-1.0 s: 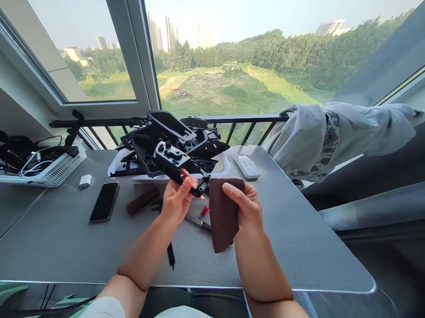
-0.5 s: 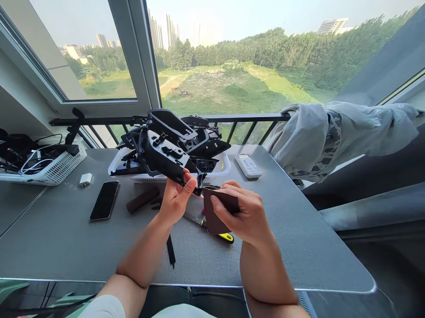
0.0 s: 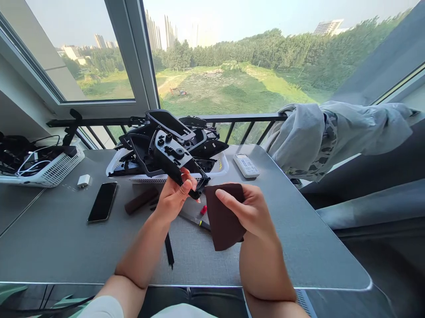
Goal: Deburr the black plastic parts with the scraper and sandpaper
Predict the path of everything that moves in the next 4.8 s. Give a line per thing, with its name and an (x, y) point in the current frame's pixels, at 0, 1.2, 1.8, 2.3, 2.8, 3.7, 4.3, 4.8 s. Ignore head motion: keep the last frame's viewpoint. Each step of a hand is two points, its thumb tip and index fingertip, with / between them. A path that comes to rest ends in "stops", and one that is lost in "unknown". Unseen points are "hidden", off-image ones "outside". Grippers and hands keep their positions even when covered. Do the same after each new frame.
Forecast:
black plastic frame part: (178, 162) (188, 164) (202, 164) (189, 181) (189, 187) (195, 189) (192, 188) (191, 192)
brown sandpaper sheet: (224, 216) (234, 210) (229, 208) (216, 225) (221, 212) (216, 211) (215, 223) (214, 216)
left hand: (192, 180)/(190, 172) (208, 195)/(196, 170) (210, 196)/(203, 192) (178, 167)/(173, 161) (179, 167)/(176, 166) (195, 174)/(189, 171) (179, 166)/(181, 172) (186, 169)/(182, 168)
right hand: (215, 191)/(218, 204) (231, 175)/(230, 186) (231, 176)/(226, 182) (201, 208)/(211, 216) (212, 190)/(212, 198) (209, 191)/(212, 200) (205, 199)/(208, 207) (203, 191)/(203, 198)

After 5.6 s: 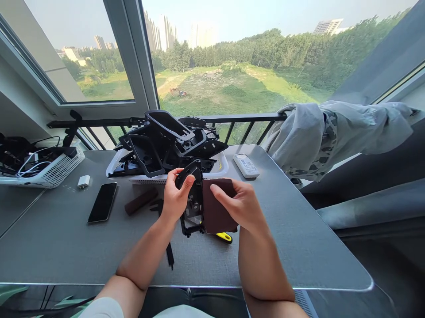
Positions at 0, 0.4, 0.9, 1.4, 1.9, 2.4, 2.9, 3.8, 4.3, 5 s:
black plastic frame part: (193, 196) (193, 200) (177, 191) (162, 215) (165, 232) (187, 253) (182, 263) (170, 222) stops
brown sandpaper sheet: (218, 208) (227, 203) (210, 211) (186, 204) stops
black cloth: hidden hidden hidden hidden (210, 191) (192, 239) (188, 227) (173, 197) (175, 188) (168, 197)
left hand: (192, 174)/(184, 171) (204, 182)/(184, 170) (164, 163)/(162, 162) (150, 185)/(156, 186) (152, 204)/(162, 203) (177, 215)/(189, 221) (177, 230)/(189, 233) (163, 203)/(170, 206) (160, 196)/(169, 200) (158, 190)/(169, 197)
right hand: (210, 187)/(212, 196) (220, 180)/(218, 187) (195, 196)/(205, 202) (198, 193)/(196, 188) (210, 191)/(211, 186) (184, 244)/(178, 228) (199, 228)/(183, 223) (188, 204)/(168, 201) (189, 192)/(170, 189) (172, 210)/(166, 211)

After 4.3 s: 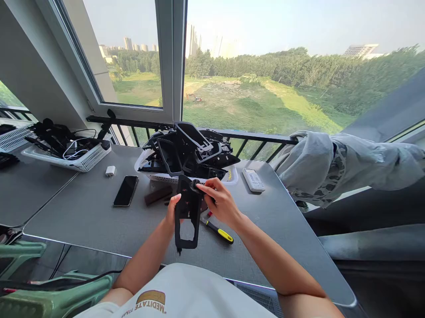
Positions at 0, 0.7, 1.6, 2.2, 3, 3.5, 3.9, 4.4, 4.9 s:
black plastic frame part: (188, 212) (186, 213) (195, 211) (187, 204) (191, 215) (188, 209) (186, 204) (184, 200) (192, 205)
black cloth: (198, 187) (188, 194) (204, 182) (180, 239) (195, 184) (195, 186) (174, 244) (193, 221) (198, 227)
left hand: (182, 192)/(189, 197) (180, 187)/(189, 194) (188, 188)/(195, 192) (177, 184)/(190, 193) (184, 186)/(191, 193) unknown
right hand: (208, 193)/(194, 187) (190, 205)/(185, 205) (201, 185)/(193, 181) (182, 235)/(171, 240) (194, 192)/(184, 188) (193, 194)/(182, 190) (180, 243)/(167, 249) (198, 220)/(189, 218) (189, 218)/(190, 216)

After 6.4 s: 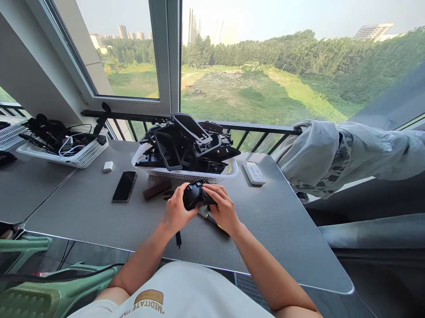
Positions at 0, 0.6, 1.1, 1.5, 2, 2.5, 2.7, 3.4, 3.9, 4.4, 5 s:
black plastic frame part: (193, 195) (197, 198) (196, 196) (191, 195) (192, 203) (192, 204) (187, 197) (194, 198) (193, 197) (194, 204) (193, 204)
black cloth: (209, 196) (215, 194) (218, 193) (219, 196) (207, 203) (203, 199) (199, 218) (215, 196) (214, 188) (214, 192) (221, 185)
left hand: (194, 204)/(189, 184) (197, 209)/(193, 188) (197, 206)/(190, 186) (196, 202)/(187, 185) (198, 201)/(187, 187) (198, 195)/(185, 184) (191, 190)/(180, 182) (197, 199)/(183, 184) (199, 201)/(184, 185) (200, 206)/(188, 188) (200, 209)/(191, 183)
right hand: (212, 199)/(199, 188) (217, 191)/(206, 187) (219, 196)/(205, 188) (221, 196)/(210, 187) (213, 208)/(197, 197) (206, 205)/(195, 193) (204, 215)/(191, 209) (212, 195)/(206, 192) (214, 188)/(207, 181) (211, 186)/(207, 180) (218, 183)/(216, 179)

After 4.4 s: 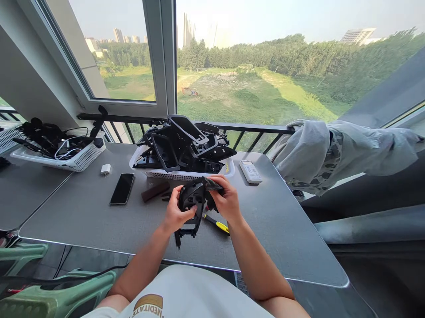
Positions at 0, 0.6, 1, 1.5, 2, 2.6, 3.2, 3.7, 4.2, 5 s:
black plastic frame part: (193, 204) (191, 205) (190, 189) (191, 190) (192, 209) (191, 200) (188, 206) (187, 198) (191, 203) (185, 198)
black cloth: (212, 192) (218, 185) (195, 207) (195, 204) (196, 190) (196, 215) (193, 195) (213, 194) (211, 196) (200, 203)
left hand: (198, 206)/(186, 188) (198, 209)/(189, 183) (200, 209)/(183, 177) (197, 208)/(186, 175) (192, 192)/(192, 179) (188, 184)/(189, 180) (191, 187)/(192, 184) (182, 179)/(181, 177) (181, 179)/(179, 180) (174, 176)/(174, 181)
right hand: (209, 186)/(205, 180) (215, 183)/(213, 179) (203, 208)/(190, 201) (199, 203)/(185, 202) (202, 197)/(190, 192) (197, 215)/(186, 217) (199, 197)/(188, 191) (209, 198)/(204, 200) (212, 197)/(202, 193) (200, 204)/(192, 201)

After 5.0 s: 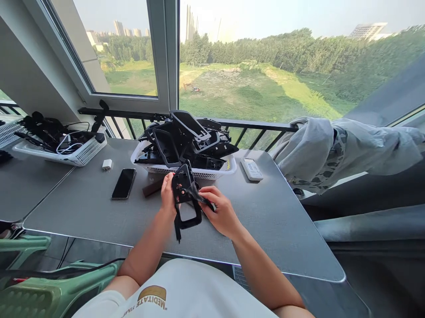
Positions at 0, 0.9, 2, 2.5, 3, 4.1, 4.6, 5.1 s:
black plastic frame part: (186, 193) (191, 198) (185, 192) (185, 194) (174, 201) (168, 205) (171, 208) (178, 216)
black cloth: (201, 199) (203, 191) (184, 228) (200, 216) (216, 192) stops
black caliper: (177, 230) (177, 230) (177, 230) (177, 230) (177, 230) (181, 211) (186, 188) (194, 182)
left hand: (175, 172)/(175, 177) (177, 174)/(177, 179) (169, 171)/(170, 175) (170, 171)/(171, 176) (164, 179)/(164, 182) (159, 182)/(160, 184) (167, 184)/(168, 187) (182, 188)/(183, 192)
right hand: (201, 199)/(193, 197) (205, 196)/(198, 195) (201, 224)/(185, 225) (205, 216)/(196, 215) (215, 198)/(210, 196) (176, 214)/(176, 209) (193, 198)/(194, 206) (205, 201)/(202, 195)

